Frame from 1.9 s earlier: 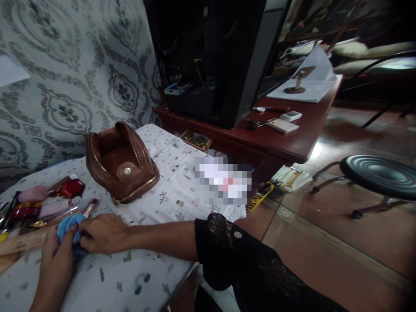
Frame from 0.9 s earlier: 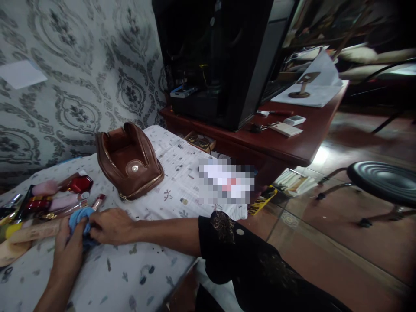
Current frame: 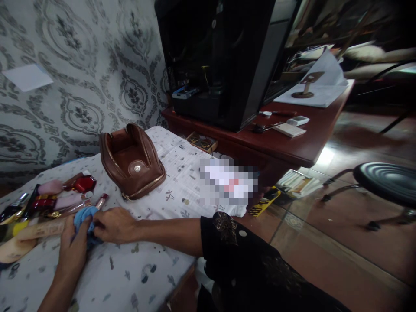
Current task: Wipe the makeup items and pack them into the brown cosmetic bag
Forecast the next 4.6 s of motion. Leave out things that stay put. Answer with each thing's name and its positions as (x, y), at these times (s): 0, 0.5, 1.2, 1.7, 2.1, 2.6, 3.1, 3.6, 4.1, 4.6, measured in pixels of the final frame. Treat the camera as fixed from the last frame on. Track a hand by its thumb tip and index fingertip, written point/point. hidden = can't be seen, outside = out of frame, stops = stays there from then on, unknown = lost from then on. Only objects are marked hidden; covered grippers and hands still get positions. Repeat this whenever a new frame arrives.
blue cloth: (85, 218) (85, 218) (90, 218) (88, 215) (88, 215) (78, 193) (71, 177) (8, 232) (46, 225) (38, 228)
red jar with rose-gold lid: (84, 184) (84, 184) (84, 184) (84, 184) (84, 184) (84, 184) (81, 181) (32, 226) (62, 226) (56, 229)
beige makeup tube: (41, 230) (41, 230) (41, 230) (41, 230) (41, 230) (41, 230) (41, 230) (48, 216) (53, 206) (58, 207)
small rose-colored lipstick: (101, 201) (101, 201) (101, 201) (101, 201) (101, 201) (101, 201) (101, 201) (100, 187) (100, 173) (99, 176)
shiny silver tube: (76, 207) (76, 207) (76, 207) (76, 207) (76, 207) (76, 207) (76, 207) (71, 197) (68, 190) (72, 189)
left hand: (90, 214)/(88, 216) (91, 213)/(89, 214) (89, 215)/(89, 215) (89, 214)/(90, 212) (86, 214)/(86, 212) (37, 204)/(42, 197) (85, 183)/(70, 178) (40, 224)/(13, 224) (67, 228)/(49, 221) (58, 227)/(43, 223)
right hand: (91, 230)/(94, 225) (92, 230)/(94, 225) (94, 230)/(95, 226) (96, 225)/(98, 229) (91, 224)/(95, 225) (95, 222)/(97, 223) (98, 222)/(97, 224) (73, 220)/(64, 212) (67, 203)/(67, 187) (64, 226)/(63, 216)

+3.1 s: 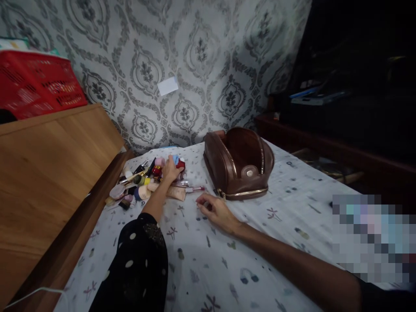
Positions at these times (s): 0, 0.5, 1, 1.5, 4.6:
blue cloth: (175, 160) (150, 184) (163, 188) (161, 189) hidden
red jar with rose-gold lid: (181, 166) (160, 186) (171, 194) (170, 195) (189, 206)
beige makeup tube: (176, 193) (168, 183) (163, 177) (167, 179) (167, 179)
small rose-colored lipstick: (199, 189) (191, 176) (191, 164) stops
shiny silver tube: (182, 184) (177, 176) (173, 169) stops
left hand: (182, 168)/(174, 161) (164, 187)/(151, 180) (174, 197)/(164, 186) (172, 194)/(162, 186) unknown
right hand: (199, 206)/(196, 206) (174, 193)/(169, 184) (170, 178)/(171, 166) (175, 195)/(172, 188) (182, 219)/(186, 201)

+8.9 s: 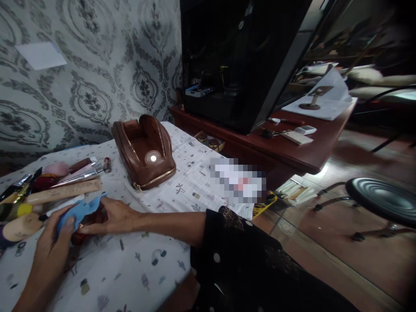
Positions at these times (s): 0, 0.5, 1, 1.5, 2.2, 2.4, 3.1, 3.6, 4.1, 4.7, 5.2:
blue cloth: (78, 213) (77, 218) (81, 214) (86, 207) (77, 210) (60, 220) (72, 224) (74, 218) (76, 217) (81, 212) (81, 210)
red jar with rose-gold lid: (91, 222) (89, 234) (92, 227) (96, 218) (96, 217) (98, 214) (102, 213) (100, 212) (100, 212) (104, 207) (105, 204)
left hand: (73, 216)/(76, 206) (79, 215)/(79, 221) (73, 209)/(81, 221) (73, 211)/(85, 210) (72, 216)/(67, 227) (57, 216)/(48, 231) (78, 220)/(88, 211) (82, 222)/(88, 211) (84, 219)/(88, 208) (83, 221)/(92, 206) (86, 220)/(92, 209)
right hand: (73, 242)/(92, 216) (88, 253)/(94, 225) (89, 248)/(91, 218) (91, 232)/(99, 214) (90, 226)/(98, 211) (91, 224)/(97, 207) (102, 228)/(98, 202) (93, 219)/(102, 208) (100, 225)/(94, 201) (97, 215)/(103, 197) (99, 210)/(106, 195)

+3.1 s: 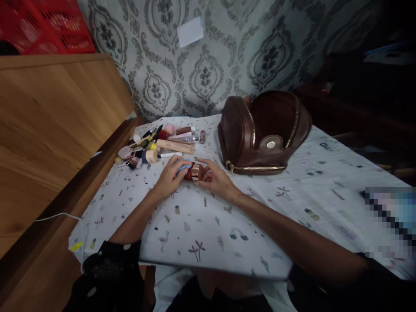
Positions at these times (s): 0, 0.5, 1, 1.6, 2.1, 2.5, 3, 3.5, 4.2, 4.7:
blue cloth: (183, 169) (185, 165) (185, 166) (188, 164) (189, 163) (191, 159) (192, 160) (188, 173) (184, 182) (184, 171)
red jar with rose-gold lid: (197, 172) (196, 171) (197, 171) (201, 169) (201, 167) (202, 168) (204, 165) (202, 161) (201, 166) (200, 170)
right hand: (195, 183)/(195, 163) (193, 173)/(197, 169) (196, 180)/(195, 160) (197, 172)/(200, 161) (199, 169)/(202, 160) (201, 161)/(205, 166) (208, 156)/(201, 163) (209, 155)/(202, 163) (197, 175)/(202, 155) (197, 175)/(201, 165)

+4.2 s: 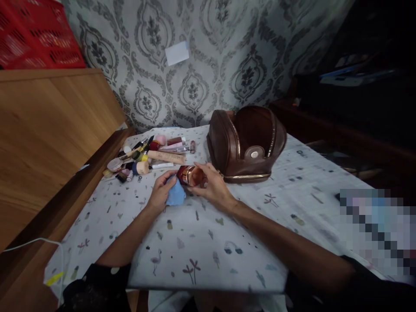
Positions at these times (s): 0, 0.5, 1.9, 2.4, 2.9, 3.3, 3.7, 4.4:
blue cloth: (176, 194) (175, 183) hidden hidden (183, 187) (179, 183) hidden hidden
red jar with rose-gold lid: (192, 177) (191, 181) (189, 186) (190, 185) (190, 185) (192, 184) (195, 176) (205, 187)
brown cosmetic bag: (246, 144) (246, 144) (246, 144) (246, 144) (246, 144) (246, 144) (246, 144) (255, 147)
right hand: (188, 186)/(192, 165) (188, 187)/(192, 176) (185, 195)/(186, 167) (185, 194)/(185, 170) (186, 195)/(186, 170) (189, 195)/(189, 177) (191, 186)/(193, 170) (206, 204)/(198, 176)

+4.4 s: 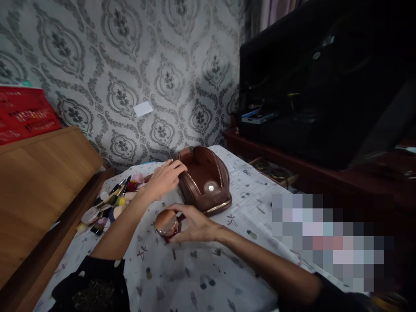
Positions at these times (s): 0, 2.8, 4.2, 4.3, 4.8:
blue cloth: hidden (146, 204) (135, 214) (133, 215) (140, 229)
beige makeup tube: (130, 197) (130, 197) (144, 199) (143, 200) (137, 212)
left hand: (175, 176)/(186, 171) (143, 204)/(148, 199) (127, 210)/(129, 199) (125, 211)/(129, 201) (135, 230)/(143, 224)

